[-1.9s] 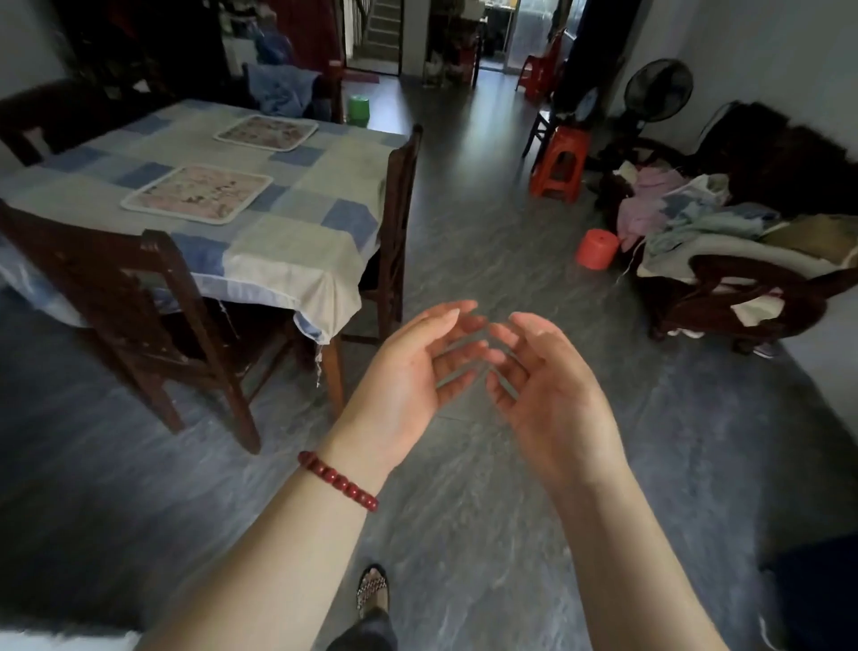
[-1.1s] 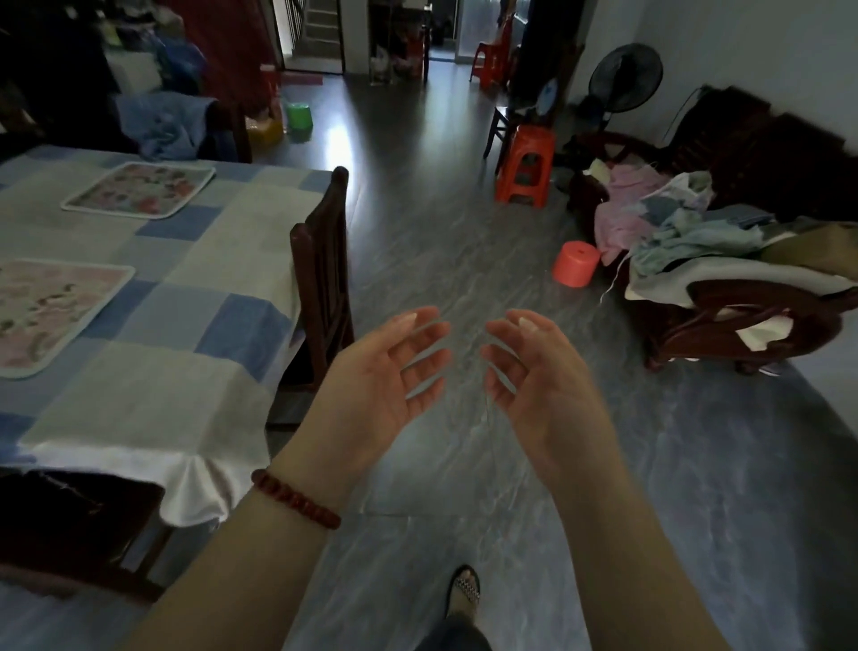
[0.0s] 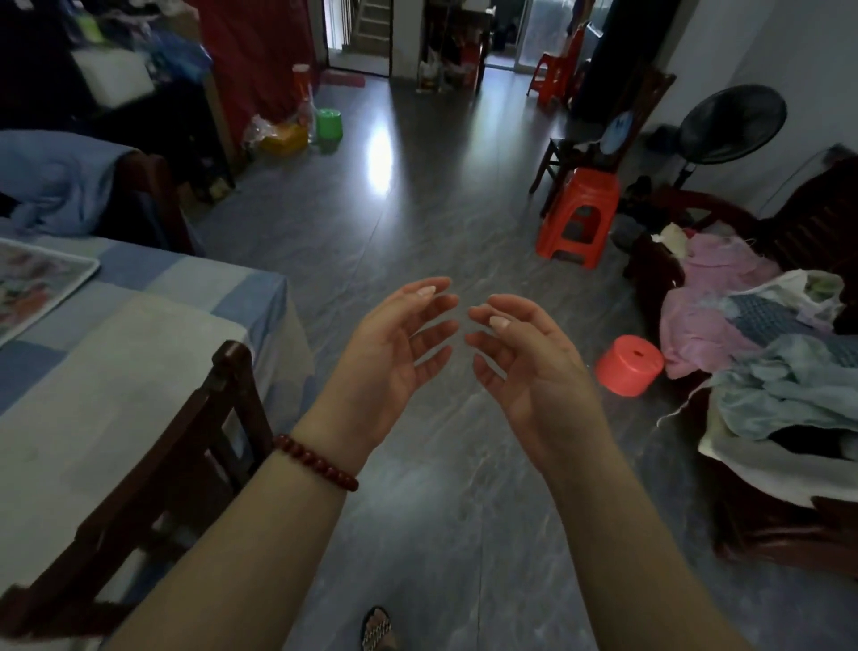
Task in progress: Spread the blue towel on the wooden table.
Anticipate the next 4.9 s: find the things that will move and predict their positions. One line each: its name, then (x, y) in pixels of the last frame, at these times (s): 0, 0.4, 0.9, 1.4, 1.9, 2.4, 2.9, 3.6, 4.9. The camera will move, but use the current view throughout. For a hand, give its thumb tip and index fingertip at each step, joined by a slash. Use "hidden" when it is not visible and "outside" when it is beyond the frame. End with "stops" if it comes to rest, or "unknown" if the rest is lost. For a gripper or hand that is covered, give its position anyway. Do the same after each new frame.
blue towel: (56, 179) (56, 179) (56, 179) (56, 179) (56, 179) (56, 179) (56, 179) (56, 179) (77, 179)
left hand: (430, 291)/(453, 280) (382, 183)/(396, 171) (393, 91)/(398, 85) (353, 64)/(357, 64) (277, 22)/(281, 22) (198, 15)/(199, 14) (150, 8)/(146, 7) (27, 15)/(23, 4) (41, 129)/(54, 151)
right hand: (485, 324)/(489, 303) (429, 200)/(429, 182) (416, 98)/(417, 82) (377, 77)/(376, 63) (296, 32)/(295, 21) (213, 25)/(211, 14) (154, 12)/(151, 2) (40, 12)/(34, 1) (39, 133)/(42, 142)

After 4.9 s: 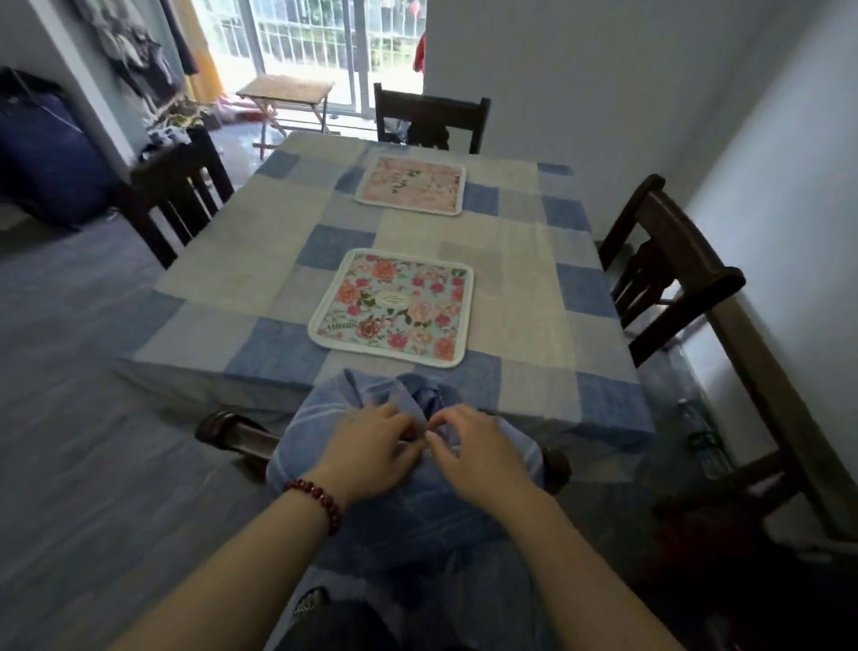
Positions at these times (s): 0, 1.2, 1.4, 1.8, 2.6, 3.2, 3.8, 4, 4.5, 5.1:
blue towel: (409, 463) (408, 479) (410, 475) (370, 468) (237, 460) (64, 534) outside outside outside outside
left hand: (428, 439)/(414, 439) (434, 449)/(397, 455) (439, 467)/(403, 461) (369, 457)/(373, 455) (193, 486)/(206, 490) (1, 507)/(21, 502) outside outside outside outside
right hand: (427, 432)/(428, 433) (442, 437)/(447, 456) (444, 429)/(450, 454) (365, 429)/(385, 447) (228, 445)/(224, 482) (29, 465)/(18, 504) outside outside outside outside

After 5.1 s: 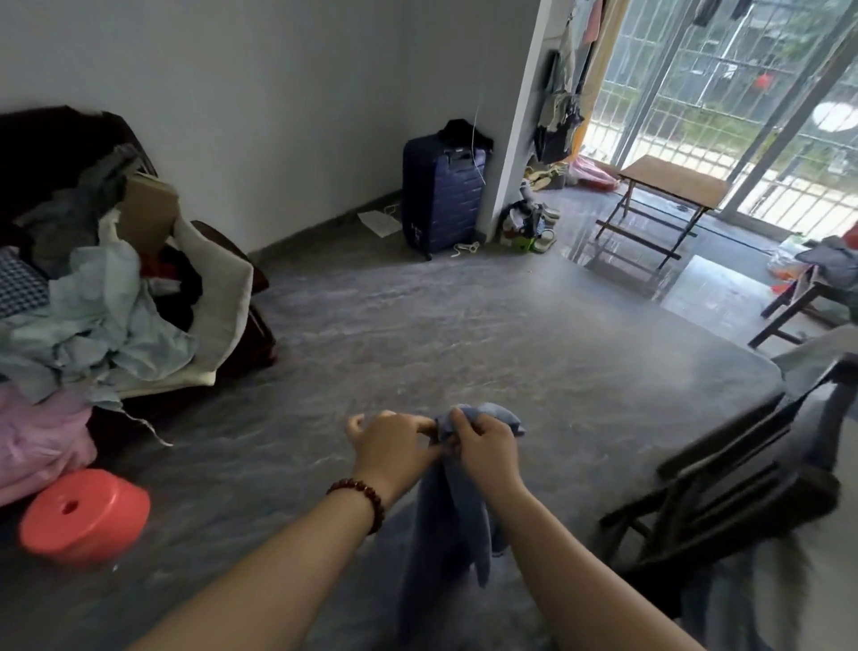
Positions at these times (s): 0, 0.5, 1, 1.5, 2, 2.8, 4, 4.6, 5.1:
blue towel: (453, 497) (469, 371) (514, 282) (524, 224) (520, 186) (564, 151) (598, 114) (648, 104) (684, 102)
left hand: (453, 429)/(444, 428) (488, 309)/(476, 307) (507, 237)/(514, 237) (525, 189)/(536, 188) (536, 157)/(540, 155) (579, 117)/(588, 115) (611, 99)/(617, 93) (661, 91)/(667, 87) (692, 90)/(694, 85)
right hand: (454, 410)/(447, 434) (487, 301)/(475, 312) (527, 248)/(522, 244) (544, 202)/(547, 188) (557, 165)/(556, 153) (582, 138)/(586, 131) (624, 103)/(623, 100) (671, 87)/(673, 85) (699, 98)/(696, 96)

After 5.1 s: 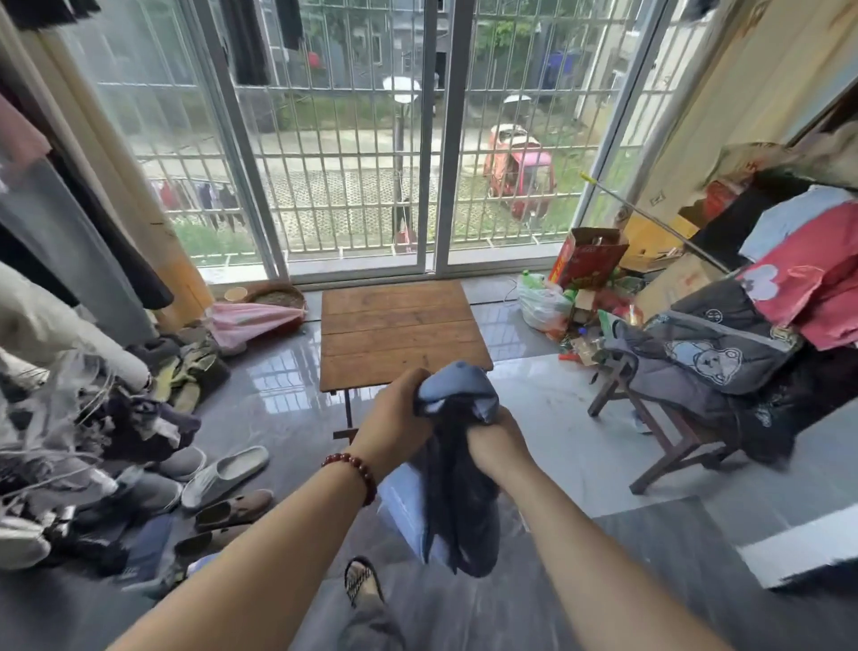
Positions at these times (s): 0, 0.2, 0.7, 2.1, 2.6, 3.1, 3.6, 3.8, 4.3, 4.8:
blue towel: (446, 470) (436, 407) (411, 285) (403, 193) (399, 213) (384, 225) (385, 254) (388, 260) (409, 260) (489, 262)
left hand: (432, 408)/(430, 398) (449, 351)/(436, 335) (408, 238)/(411, 232) (383, 158)/(389, 153) (382, 182)/(382, 177) (359, 197)/(359, 205) (379, 222)/(384, 223) (382, 231)/(385, 229) (406, 225)/(413, 222) (482, 222)/(486, 222)
right hand: (467, 419)/(459, 423) (458, 348)/(449, 347) (414, 217)/(414, 221) (414, 157)/(411, 154) (407, 182)/(406, 191) (391, 194)/(385, 194) (403, 223)/(404, 229) (411, 229)/(410, 232) (435, 231)/(435, 236) (514, 237)/(513, 244)

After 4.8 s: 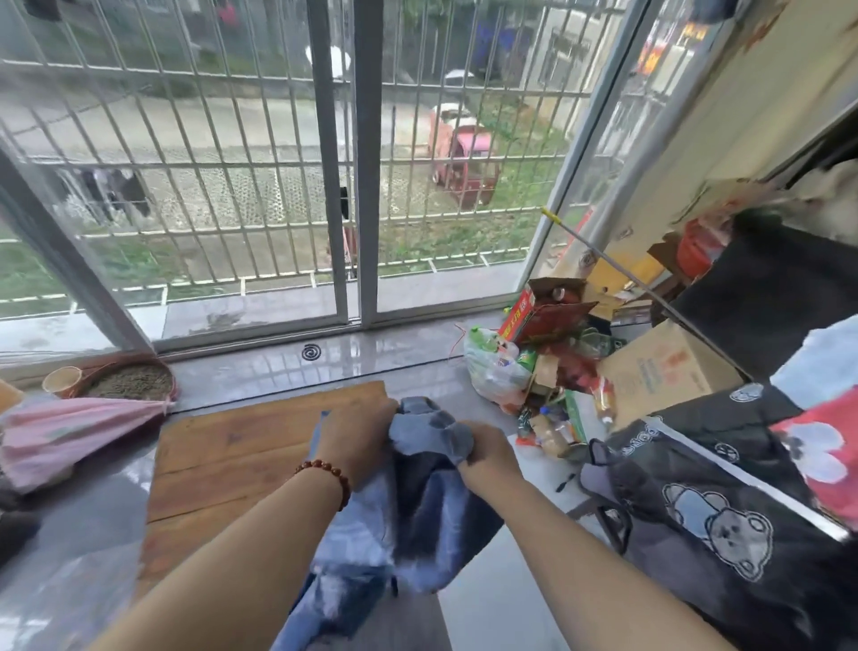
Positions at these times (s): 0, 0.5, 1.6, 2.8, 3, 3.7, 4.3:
blue towel: (402, 517) (386, 459) (321, 412) (394, 518) (379, 506) (287, 421) (268, 402)
left hand: (388, 423)/(397, 413) (359, 389)/(359, 381) (237, 402)/(226, 393) (341, 563)/(318, 596) (313, 552)/(294, 553) (225, 464)/(184, 456) (225, 433)/(192, 442)
right hand: (452, 449)/(451, 448) (417, 392)/(416, 390) (283, 366)/(279, 370) (340, 484)/(350, 471) (315, 451)/(320, 450) (233, 377)/(219, 380) (237, 366)/(218, 381)

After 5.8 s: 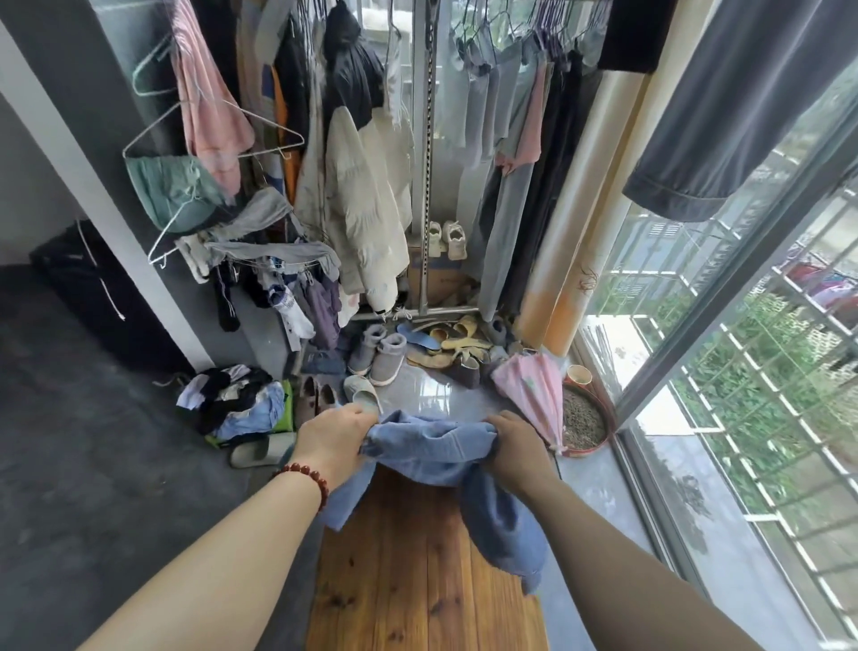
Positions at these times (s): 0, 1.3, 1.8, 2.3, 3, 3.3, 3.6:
blue towel: (436, 463) (407, 502) (420, 501) (431, 484) (423, 477) (439, 457) (457, 441)
left hand: (366, 437)/(371, 426) (420, 516)/(424, 433) (394, 456)/(395, 436) (386, 436)/(385, 410) (376, 433)/(380, 421) (396, 428)/(403, 421) (437, 398)/(455, 392)
right hand: (486, 452)/(481, 444) (409, 504)/(420, 492) (432, 486)/(436, 478) (488, 452)/(474, 448) (469, 449)/(439, 429) (468, 427)/(451, 414) (466, 402)/(457, 403)

